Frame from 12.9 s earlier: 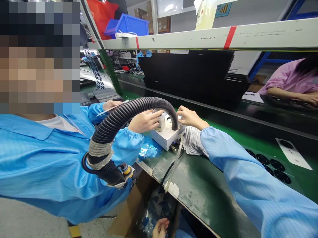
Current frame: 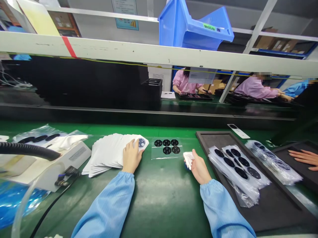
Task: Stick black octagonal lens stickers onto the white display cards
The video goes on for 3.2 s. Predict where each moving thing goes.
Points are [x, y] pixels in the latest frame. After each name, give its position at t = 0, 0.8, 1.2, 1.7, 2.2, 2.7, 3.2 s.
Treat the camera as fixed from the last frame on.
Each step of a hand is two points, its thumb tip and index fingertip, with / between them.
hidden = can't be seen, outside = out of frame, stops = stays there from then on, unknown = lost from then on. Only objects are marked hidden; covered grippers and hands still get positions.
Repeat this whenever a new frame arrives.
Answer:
white display card with black octagonal lens: [134, 148] [171, 198] [171, 198] [172, 198] [174, 197] [174, 196] [178, 201]
small white wiping cloth: [188, 159] [180, 173] hidden hidden hidden hidden hidden
blue protective lens film: [142, 142] [170, 175] [171, 177] [171, 177] [173, 176] [174, 176] [191, 166]
left hand: [142, 149]/[139, 141] [168, 180]/[163, 164] [169, 171]/[167, 171] [167, 171]/[168, 171] [168, 170]/[170, 172] [167, 177]/[169, 178] [182, 161]/[183, 162]
right hand: [191, 150]/[185, 154] [175, 190]/[175, 168] [170, 196]/[171, 170] [169, 196]/[171, 170] [170, 195]/[171, 172] [169, 195]/[171, 172] [171, 195]/[175, 174]

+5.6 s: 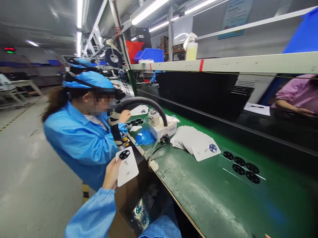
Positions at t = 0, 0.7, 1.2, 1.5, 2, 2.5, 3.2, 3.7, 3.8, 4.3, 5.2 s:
white display card with black octagonal lens: [127, 165] [238, 222] hidden hidden hidden hidden hidden hidden hidden [198, 167] [231, 217]
small white wiping cloth: hidden outside [203, 137] [166, 104] [157, 102] hidden hidden [158, 103] [157, 101] [181, 118] [258, 213]
left hand: [124, 159]/[123, 155] [225, 207]/[217, 181] [160, 143]/[163, 137] [151, 116]/[148, 113] [155, 112]/[153, 112] [155, 112]/[153, 112] [156, 112]/[153, 111] [157, 112]/[152, 111] [157, 113]/[151, 110] [154, 126]/[155, 123] [237, 199]/[240, 188]

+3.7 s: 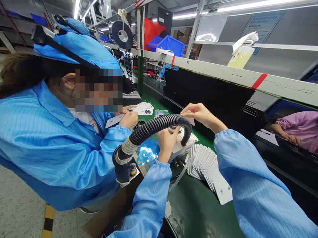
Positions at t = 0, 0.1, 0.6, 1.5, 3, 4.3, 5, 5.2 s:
small white wiping cloth: [189, 118] [192, 117] [248, 167] outside hidden hidden hidden hidden
left hand: [178, 127]/[171, 123] [180, 129]/[171, 123] [195, 168]/[195, 161] outside outside [212, 205]/[219, 204] stops
right hand: [183, 116]/[183, 116] [191, 113]/[190, 113] [253, 153]/[245, 152] outside outside [175, 121]/[178, 122] stops

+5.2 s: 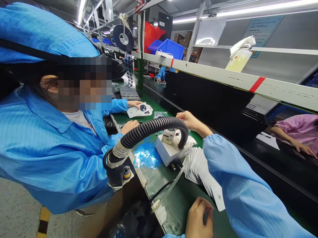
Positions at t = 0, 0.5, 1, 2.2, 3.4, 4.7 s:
left hand: [208, 211]/[215, 212] [208, 212]/[215, 213] outside outside unknown
right hand: [173, 125]/[177, 126] [177, 122]/[178, 122] [266, 189]/[255, 187] unknown

